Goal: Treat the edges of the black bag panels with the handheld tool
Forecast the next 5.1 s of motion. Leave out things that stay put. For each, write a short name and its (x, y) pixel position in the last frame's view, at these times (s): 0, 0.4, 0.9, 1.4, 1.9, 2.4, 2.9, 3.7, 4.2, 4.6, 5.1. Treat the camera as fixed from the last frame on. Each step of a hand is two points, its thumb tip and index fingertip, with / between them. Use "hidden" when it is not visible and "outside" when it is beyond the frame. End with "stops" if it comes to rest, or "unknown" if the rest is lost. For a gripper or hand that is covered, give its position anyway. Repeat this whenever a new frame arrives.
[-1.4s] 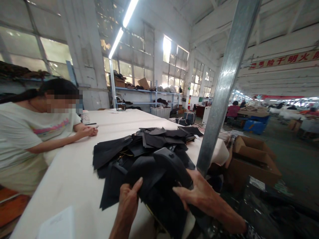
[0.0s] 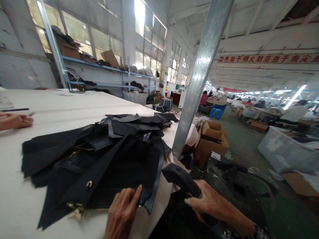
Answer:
black handheld edge tool: (182, 181) (170, 166) (178, 170) (174, 206) (171, 188) (177, 191) (187, 178) (112, 211) (141, 197) (147, 195) (149, 195)
black bag panel with gold zipper: (117, 178) (117, 177) (124, 177) (124, 180) (120, 180) (124, 185) (124, 189) (128, 179) (134, 200) (138, 202) (140, 203)
left hand: (134, 198)/(141, 186) (134, 199)/(142, 188) (132, 220)/(137, 208) (144, 205)/(149, 216) (142, 202)/(150, 211) (85, 212)/(77, 211) (79, 207)/(82, 215) (75, 216)/(85, 219) (83, 227)/(86, 214) (97, 191)/(98, 199) (98, 208)/(99, 208)
right hand: (187, 201)/(187, 200) (172, 178)/(174, 180) (182, 188)/(184, 187) (187, 231)/(184, 217) (174, 211)/(178, 210) (184, 212)/(184, 209) (189, 203)/(192, 203) outside/(122, 215) (142, 222)/(151, 218) (147, 218)/(155, 215) (149, 218)/(157, 214)

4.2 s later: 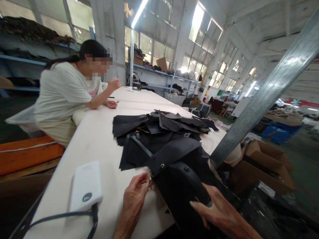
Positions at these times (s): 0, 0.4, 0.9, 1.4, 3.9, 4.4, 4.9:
black handheld edge tool: (190, 182) (194, 184) (196, 185) (197, 180) (239, 177) (256, 200) (234, 212)
black bag panel with gold zipper: (179, 183) (181, 186) (181, 189) (183, 187) hidden (174, 152) (171, 162)
left hand: (150, 180)/(147, 174) (157, 163)/(153, 168) (153, 174)/(154, 175) (155, 176)/(155, 177) unknown
right hand: (192, 201)/(197, 203) (195, 201)/(199, 204) (196, 202)/(201, 204) (199, 196)/(202, 199) (243, 200)/(242, 203) (265, 228)/(263, 232) outside

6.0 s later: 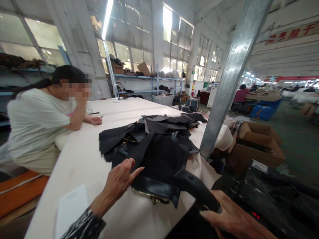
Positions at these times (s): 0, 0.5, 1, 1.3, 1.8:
black handheld edge tool: (196, 189) (169, 188) (144, 185) (149, 170) (189, 167)
black bag panel with gold zipper: (159, 166) (155, 162) (155, 160) (162, 170) (165, 176)
left hand: (142, 168)/(133, 170) (132, 159)/(128, 167) (132, 161)/(131, 168) (142, 173)/(140, 179) (157, 162)/(161, 157)
right hand: (203, 214)/(205, 215) (181, 216)/(174, 195) (155, 212)/(152, 192) (151, 192)/(155, 180) (194, 187)/(193, 185)

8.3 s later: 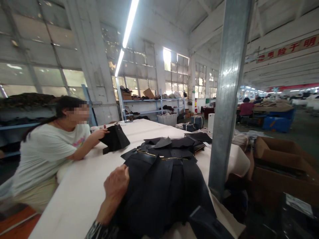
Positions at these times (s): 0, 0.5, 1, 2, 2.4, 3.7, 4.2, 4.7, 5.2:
black handheld edge tool: hidden hidden hidden (139, 213) (160, 178) (194, 227) outside outside outside
black bag panel with gold zipper: (145, 193) (137, 201) (127, 213) outside (123, 226) hidden (128, 216) (117, 226) outside

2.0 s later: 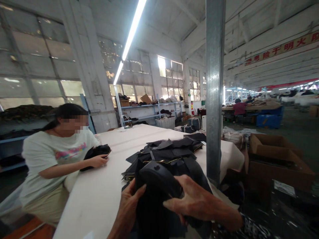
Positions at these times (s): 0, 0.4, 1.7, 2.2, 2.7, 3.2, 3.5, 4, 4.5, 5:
black handheld edge tool: (160, 179) (171, 160) (195, 191) (190, 202) (177, 208) (150, 205) (142, 197) (145, 200) (178, 171) (186, 183)
black bag panel with gold zipper: (149, 206) (144, 203) hidden (144, 202) (140, 203) (140, 217) (136, 228) (138, 230) (145, 216) (151, 217)
left hand: (148, 185)/(145, 176) (137, 184)/(134, 182) unknown
right hand: (167, 203)/(169, 200) (173, 178)/(178, 180) (203, 223)/(196, 205) (200, 229)/(195, 213) (187, 238)/(186, 207) outside/(157, 231) (144, 224)/(151, 223) (148, 228)/(152, 224) (178, 188)/(185, 192) (188, 201)/(193, 205)

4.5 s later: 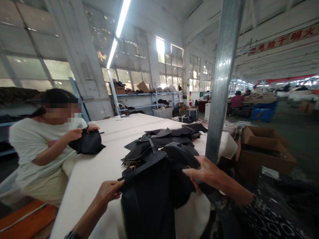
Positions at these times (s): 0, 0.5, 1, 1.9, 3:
black handheld edge tool: (182, 155) (189, 166) (188, 175) (180, 156) (192, 214)
black bag panel with gold zipper: (147, 196) (153, 197) (154, 195) (149, 188) (151, 180)
left hand: (128, 179)/(122, 189) (133, 186)/(126, 190) (140, 181)/(136, 187) (136, 160)/(130, 168) (157, 205)/(162, 193)
right hand: (183, 171)/(189, 174) (192, 182)/(196, 186) (193, 195)/(191, 189) (181, 177)/(185, 179) outside/(205, 234)

